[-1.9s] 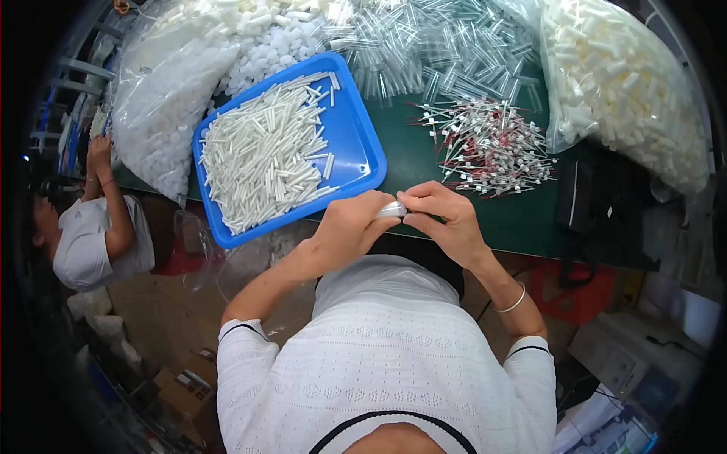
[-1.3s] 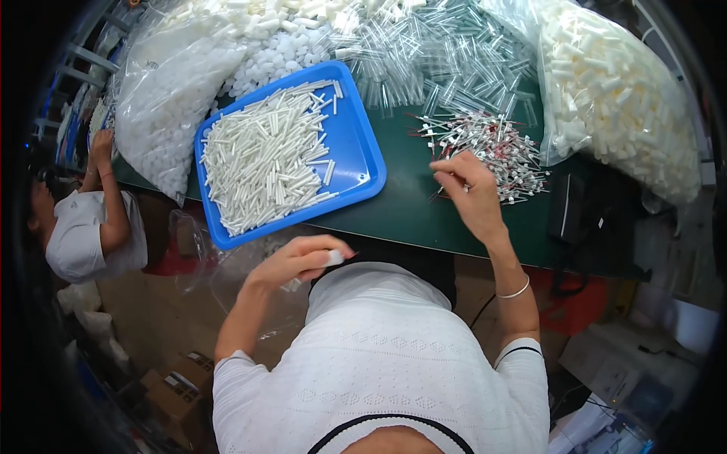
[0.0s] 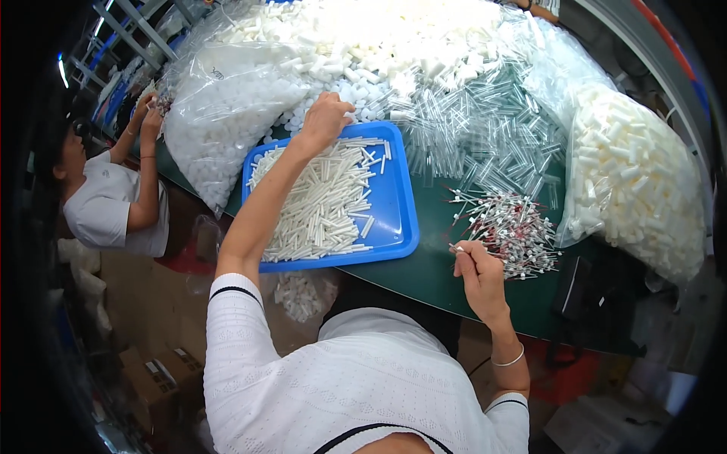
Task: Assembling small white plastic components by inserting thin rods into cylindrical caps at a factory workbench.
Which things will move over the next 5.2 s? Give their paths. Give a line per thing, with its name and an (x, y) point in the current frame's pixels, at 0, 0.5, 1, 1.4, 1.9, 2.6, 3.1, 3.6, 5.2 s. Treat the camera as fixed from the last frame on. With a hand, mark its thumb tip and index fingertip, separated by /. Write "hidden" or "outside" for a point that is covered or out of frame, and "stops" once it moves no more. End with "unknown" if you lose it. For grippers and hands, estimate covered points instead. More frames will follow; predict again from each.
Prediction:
small white plug with red wires: (457, 249) (441, 261) (437, 272) (428, 264) (438, 256) (451, 244) (452, 247) (435, 252) hidden
round white cap: hidden (413, 234) (414, 252) (420, 259) (424, 265) (460, 239) (460, 245) (444, 249) (448, 237)
thin white rod: hidden hidden hidden hidden hidden (412, 218) (416, 246) (420, 248) (429, 231)
left hand: (349, 115)/(350, 110) (400, 233)/(418, 221) (405, 252)/(418, 238) (412, 264)/(421, 249) (421, 273)/(426, 255) (405, 225)/(402, 220) (409, 253)/(416, 244) (411, 252)/(414, 243) (410, 254)/(416, 231)
right hand: (459, 251)/(456, 250) (442, 264)/(446, 268) (439, 274)/(444, 279) (428, 272)/(429, 268) (427, 264)/(420, 256) (464, 241)/(460, 229) (465, 247)/(460, 230) (443, 255)/(443, 238) (452, 241)/(442, 229)

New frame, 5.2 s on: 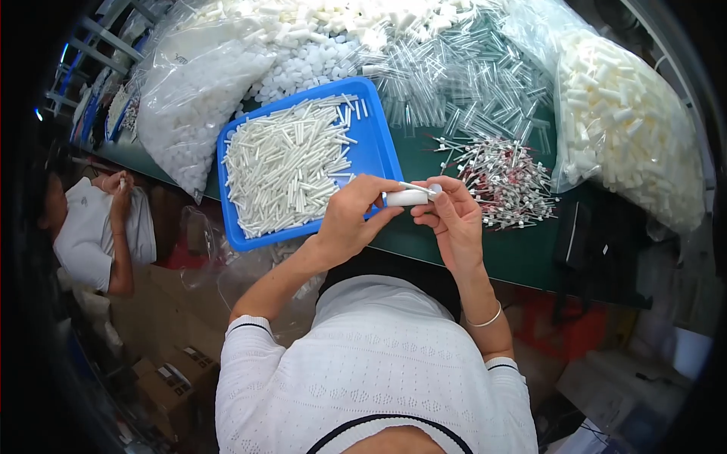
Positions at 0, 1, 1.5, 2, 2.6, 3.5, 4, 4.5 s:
round white cap: (435, 191) hidden hidden (461, 225) (427, 232) (418, 239) (417, 233) (419, 210)
white foam cylinder: (406, 199) (400, 198) (451, 201) (438, 216) (413, 231) (407, 239) (404, 236) (409, 228)
clear plastic tube: hidden hidden hidden (411, 211) (407, 231) (405, 239) (403, 236) (409, 229)
left hand: (396, 213)/(399, 188) (398, 205)/(400, 184) (417, 139)/(428, 130) (412, 222)/(427, 206) (408, 229)/(416, 225) (409, 247)/(410, 231) (410, 242)/(407, 227) (398, 205)/(419, 238)
right hand: (440, 194)/(427, 183) (411, 208)/(413, 190) (452, 211)/(457, 192) (441, 225)/(442, 208) (428, 239)/(431, 222) (419, 244)/(417, 227) (421, 235)/(415, 221) (423, 236)/(431, 205)

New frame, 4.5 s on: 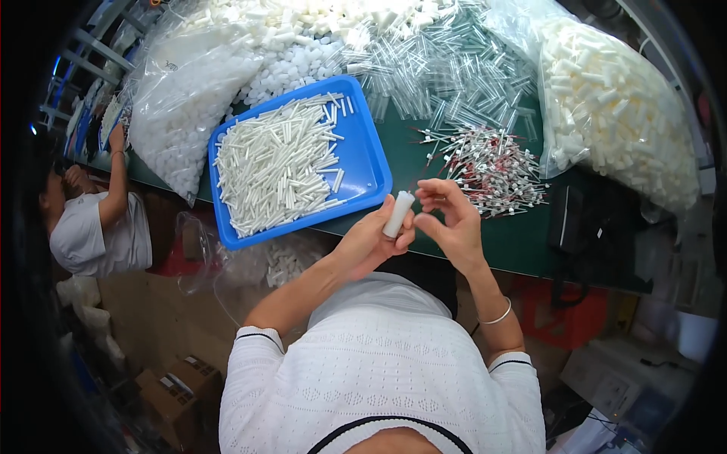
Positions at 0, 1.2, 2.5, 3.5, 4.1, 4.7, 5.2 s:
small white plug with red wires: hidden (436, 154) (417, 213) (401, 208) (414, 191) (427, 175) (414, 189)
round white cap: hidden hidden (385, 194) (392, 205) (404, 214) (434, 170) (422, 185)
left hand: (386, 194)/(408, 226) (270, 205)/(267, 200) (377, 190)/(392, 182) (384, 210)/(393, 195) (352, 140)/(357, 136) (378, 195)/(382, 187) (382, 201)/(382, 192)
right hand: (412, 223)/(419, 192) (439, 155)/(439, 151) (421, 215)/(426, 218) (401, 213)/(403, 210) (405, 215)/(395, 206) (442, 167)/(431, 161) (427, 184)/(423, 172)

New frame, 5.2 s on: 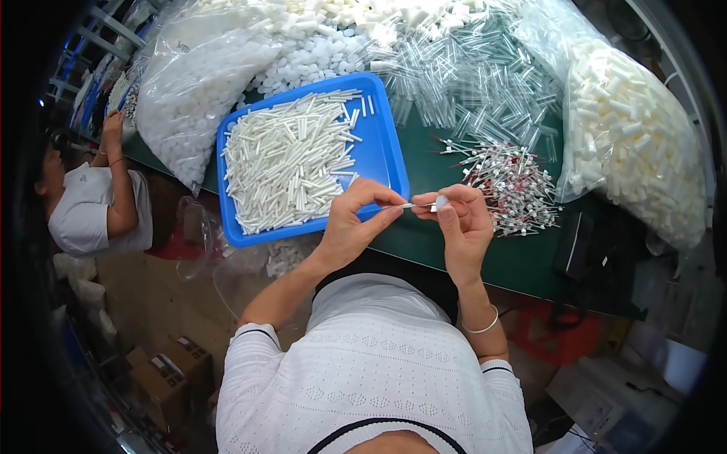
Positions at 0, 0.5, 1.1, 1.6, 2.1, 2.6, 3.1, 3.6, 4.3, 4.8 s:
round white cap: (442, 203) (421, 218) (462, 179) (464, 191) (436, 207) (437, 216) (518, 248) (477, 247) (417, 243) (411, 239)
thin white rod: (407, 205) (412, 220) (442, 175) (439, 184) (409, 205) hidden hidden hidden hidden hidden
white foam cylinder: hidden hidden hidden (368, 56) (409, 208) (419, 209) (503, 233) (468, 228) (408, 243) (399, 239)
clear plastic tube: hidden hidden hidden hidden hidden hidden hidden (445, 220) (405, 243) (398, 239)
left hand: (397, 213)/(398, 204) (399, 226)/(402, 222) (377, 89)/(385, 80) (364, 67)/(361, 57) (389, 211)/(398, 197) (408, 213)/(413, 194) (549, 151)/(552, 149) (449, 233)/(463, 219) (403, 244)/(405, 238) (398, 250)/(401, 231)
right hand: (447, 203)/(444, 189) (423, 215)/(420, 221) (462, 185)/(460, 168) (464, 194)/(461, 178) (445, 208)/(429, 195) (427, 222)/(438, 202) (503, 245)/(516, 233) (477, 239)/(481, 223) (419, 247)/(422, 240) (412, 247)/(410, 232)

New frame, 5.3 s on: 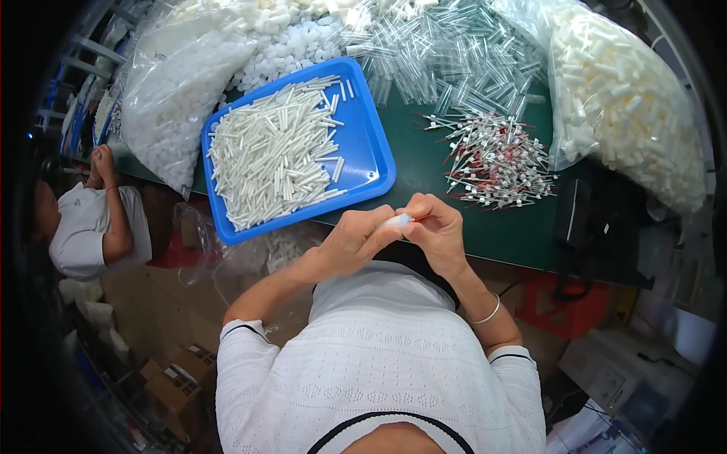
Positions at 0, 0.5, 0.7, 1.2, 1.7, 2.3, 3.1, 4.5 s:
white foam cylinder: (395, 224) (281, 261) hidden hidden hidden hidden hidden hidden
clear plastic tube: (394, 224) (281, 261) hidden hidden hidden hidden hidden hidden
small white plug with red wires: hidden hidden (429, 133) (418, 170) (429, 186) (412, 195) (410, 201) hidden
round white cap: hidden hidden hidden hidden hidden (384, 178) (383, 182) (394, 200)
left hand: (401, 234)/(393, 231) (290, 264)/(290, 247) (303, 258)/(304, 243) (398, 176)/(399, 167) (296, 45)/(286, 41) (372, 174)/(388, 163) (375, 182)/(389, 171) (362, 140)/(365, 130)
right hand: (401, 226)/(403, 217) (444, 132)/(438, 124) (437, 136)/(433, 131) (419, 183)/(418, 162) (428, 188)/(423, 185) (413, 199)/(418, 202) (414, 206)/(419, 212) (394, 208)/(384, 199)

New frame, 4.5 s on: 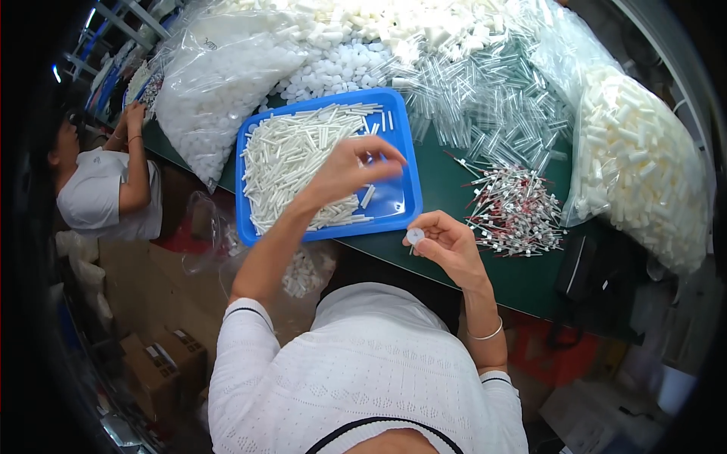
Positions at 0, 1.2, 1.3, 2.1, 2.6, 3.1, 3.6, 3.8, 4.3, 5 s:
round white cap: (416, 236) (424, 210) (423, 215) (454, 211) (442, 210) (431, 227) (455, 226) (471, 232) (480, 237) (444, 248)
thin white rod: hidden (414, 211) (415, 214) (432, 209) (419, 210) (409, 227) hidden hidden hidden hidden
white foam cylinder: hidden hidden hidden hidden (411, 214) (408, 224) (435, 215) (454, 219) (457, 227) (425, 246)
clear plastic tube: hidden hidden hidden hidden hidden hidden hidden hidden (429, 222) (408, 243)
left hand: (394, 175)/(398, 165) (402, 214)/(408, 206) (402, 216)/(409, 208) (372, 40)/(359, 41) (404, 227)/(404, 209) (398, 235)/(404, 214) (427, 133)/(414, 124) (423, 135)/(412, 125) (427, 229)/(442, 217) (415, 251)/(420, 245)
right hand: (415, 244)/(407, 234) (429, 212)/(426, 212) (427, 212)/(424, 217) (450, 220)/(452, 198) (449, 212)/(437, 198) (425, 236)/(427, 219) (443, 227)/(451, 212) (458, 231)/(463, 212) (463, 239)/(461, 221) (435, 259)/(438, 235)

